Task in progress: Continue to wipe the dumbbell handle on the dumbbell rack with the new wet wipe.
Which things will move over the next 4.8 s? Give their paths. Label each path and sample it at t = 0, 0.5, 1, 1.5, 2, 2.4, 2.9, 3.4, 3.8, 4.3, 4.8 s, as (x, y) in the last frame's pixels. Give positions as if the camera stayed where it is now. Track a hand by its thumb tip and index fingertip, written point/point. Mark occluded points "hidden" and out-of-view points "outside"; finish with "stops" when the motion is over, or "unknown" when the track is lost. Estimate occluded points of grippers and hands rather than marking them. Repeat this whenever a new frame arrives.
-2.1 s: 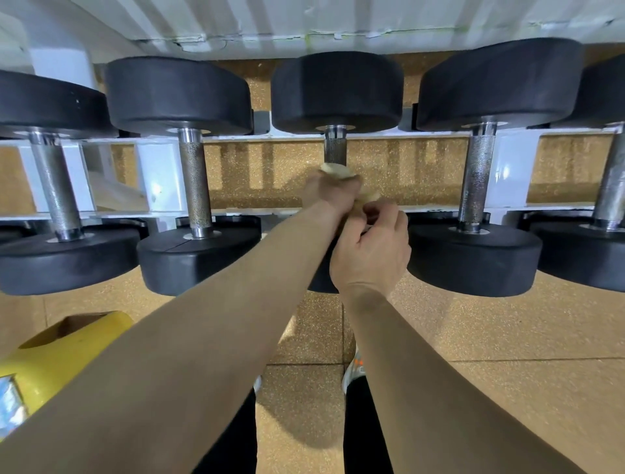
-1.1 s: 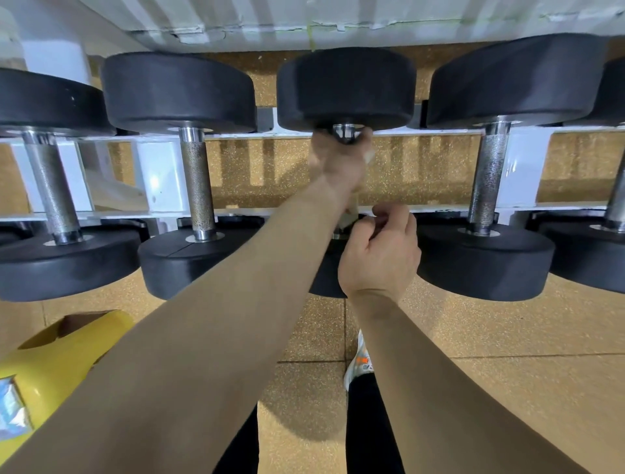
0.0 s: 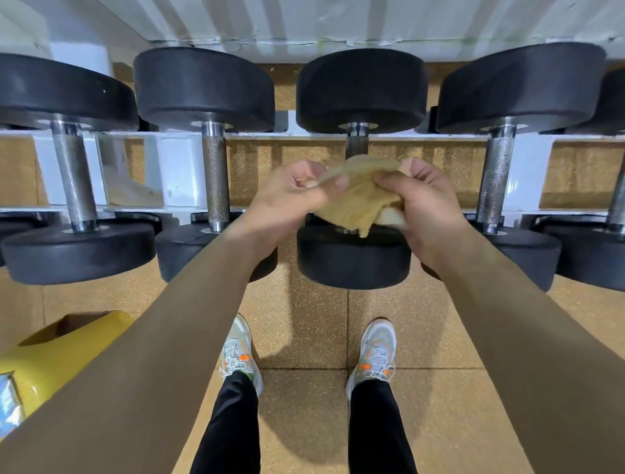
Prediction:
stained wet wipe: (359, 193) (359, 178) (372, 169) (367, 181) (367, 186) (367, 178) (351, 215) (551, 253) (556, 217) (506, 186) (488, 170)
left hand: (352, 178)/(338, 188) (315, 169)/(307, 163) (388, 176)/(360, 179) (396, 171)/(379, 176) (381, 178)/(361, 188) (393, 146)/(385, 156) (345, 216)/(356, 226) (538, 247)/(532, 217) (573, 192)/(501, 183) (479, 167)/(460, 140) (459, 195)/(451, 193)
right hand: (373, 179)/(386, 178) (397, 181)/(408, 166) (404, 212)/(402, 201) (401, 213)/(396, 207) (401, 213)/(393, 209) (404, 212)/(394, 209) (401, 209)/(393, 197) (575, 213)/(575, 226) (598, 143)/(585, 172) (574, 134)/(558, 156) (544, 151)/(526, 155)

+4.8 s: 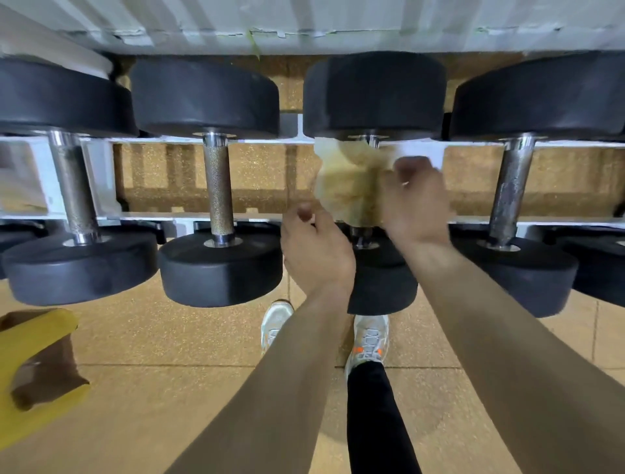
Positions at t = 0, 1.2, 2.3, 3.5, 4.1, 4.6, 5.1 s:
stained wet wipe: (352, 182) (346, 181) (360, 191) (368, 200) (386, 214) (384, 207) (373, 200)
left hand: (317, 209)/(313, 206) (315, 211)/(318, 211) (314, 207)/(317, 208) (316, 202)/(321, 208) (328, 204)/(325, 207) (357, 178)/(350, 186) (343, 204)/(332, 187)
right hand: (398, 164)/(392, 166) (330, 148)/(345, 151) (332, 160)/(341, 160) (332, 187)/(341, 187) (379, 193)/(373, 204) (393, 211)/(376, 192) (402, 214)/(395, 198)

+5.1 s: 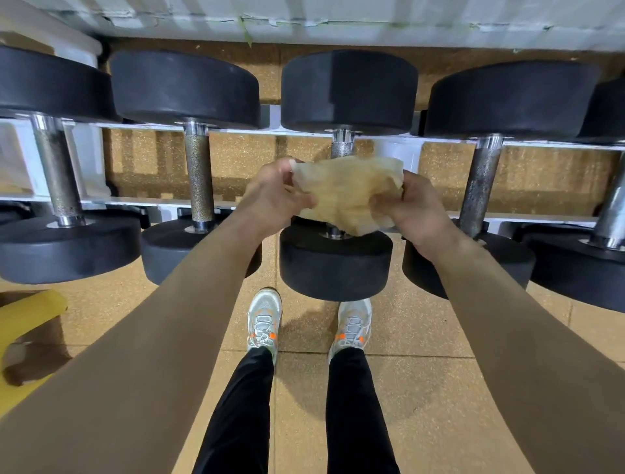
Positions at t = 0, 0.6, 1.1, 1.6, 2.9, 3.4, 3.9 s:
stained wet wipe: (349, 193) (354, 171) (357, 173) (346, 185) (461, 226) (547, 221) (527, 243)
left hand: (319, 196)/(310, 178) (368, 190)/(349, 189) (384, 142)/(369, 155) (367, 201)/(355, 200) (481, 221)/(460, 209) (521, 215)/(535, 201) (507, 233)/(490, 219)
right hand: (376, 207)/(370, 191) (387, 212)/(385, 205) (392, 210)/(383, 206) (395, 205)/(380, 210) (487, 219)/(462, 212) (552, 207)/(548, 203) (525, 230)/(513, 199)

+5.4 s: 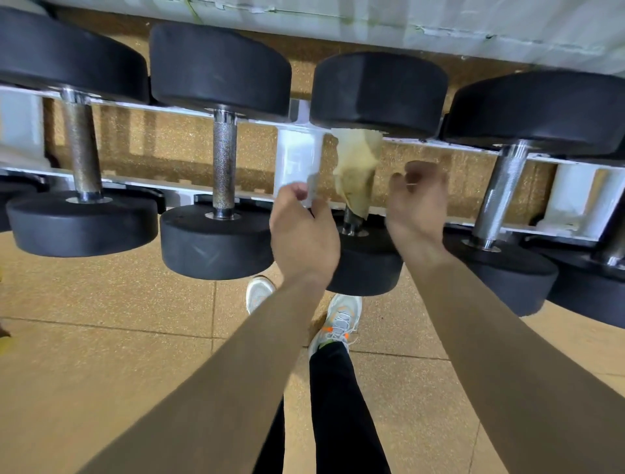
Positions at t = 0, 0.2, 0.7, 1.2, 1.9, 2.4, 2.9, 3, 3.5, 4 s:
stained wet wipe: (355, 168) (350, 164) (357, 167) (349, 161) (349, 170) (357, 188) (351, 167) (358, 166) (356, 179) (352, 200)
left hand: (313, 196)/(308, 192) (323, 207)/(312, 204) (325, 207)/(319, 205) (325, 207)/(322, 207) stops
right hand: (400, 172)/(411, 165) (352, 154)/(356, 162) (343, 150)/(345, 161) (331, 136)/(335, 145) (331, 147)/(339, 152) (330, 195)/(333, 201) (332, 134)/(337, 146) (337, 135)/(335, 152) (339, 182)/(344, 182) (329, 173)/(330, 193)

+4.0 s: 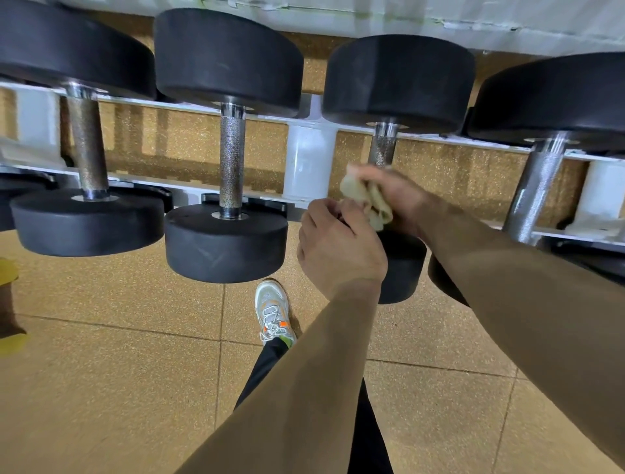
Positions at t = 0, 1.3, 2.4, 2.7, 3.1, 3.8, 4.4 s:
stained wet wipe: (367, 198) (390, 207) (384, 170) (397, 182) (386, 193) (389, 172) (382, 206)
left hand: (341, 203)/(337, 206) (363, 186)/(355, 183) (407, 184)/(383, 181) (417, 155)/(397, 167) (411, 199)/(387, 195) (420, 170)/(396, 175) (410, 198)/(385, 201)
right hand: (342, 170)/(343, 191) (427, 206)/(413, 203) (419, 227)/(415, 217) (421, 225)/(413, 217) (425, 222)/(408, 217) (421, 222)/(404, 220) (428, 222)/(405, 222)

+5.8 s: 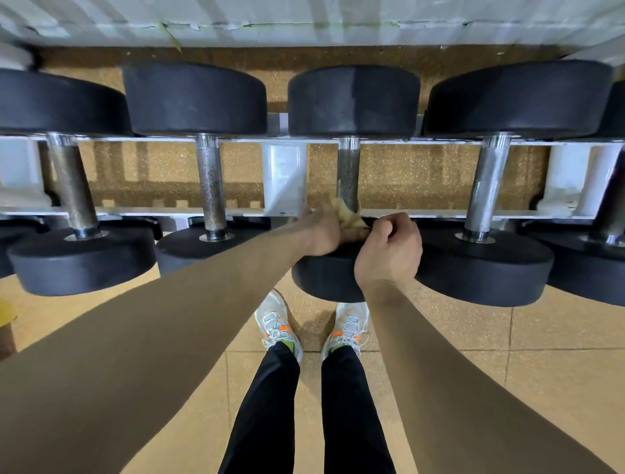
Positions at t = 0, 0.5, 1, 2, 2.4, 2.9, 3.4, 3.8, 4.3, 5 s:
stained wet wipe: (346, 214) (359, 196) (353, 218) (518, 210) (535, 206) (533, 202) (498, 173) (482, 171) (506, 187) (504, 187)
left hand: (371, 228)/(342, 234) (375, 192)/(348, 197) (369, 217)/(336, 213) (469, 190)/(461, 163) (481, 214)/(479, 178) (471, 187)/(461, 153) (445, 186)/(438, 173) (438, 206)/(439, 204) (436, 202)/(439, 206) (453, 198)/(444, 207)
right hand: (389, 223)/(375, 231) (388, 224)/(377, 232) (391, 224)/(378, 234) (546, 225)/(545, 220) (612, 165)/(566, 200) (559, 177)/(542, 177) (567, 167)/(579, 157) (455, 152)/(456, 161) (458, 203)/(476, 219) (462, 202)/(460, 203)

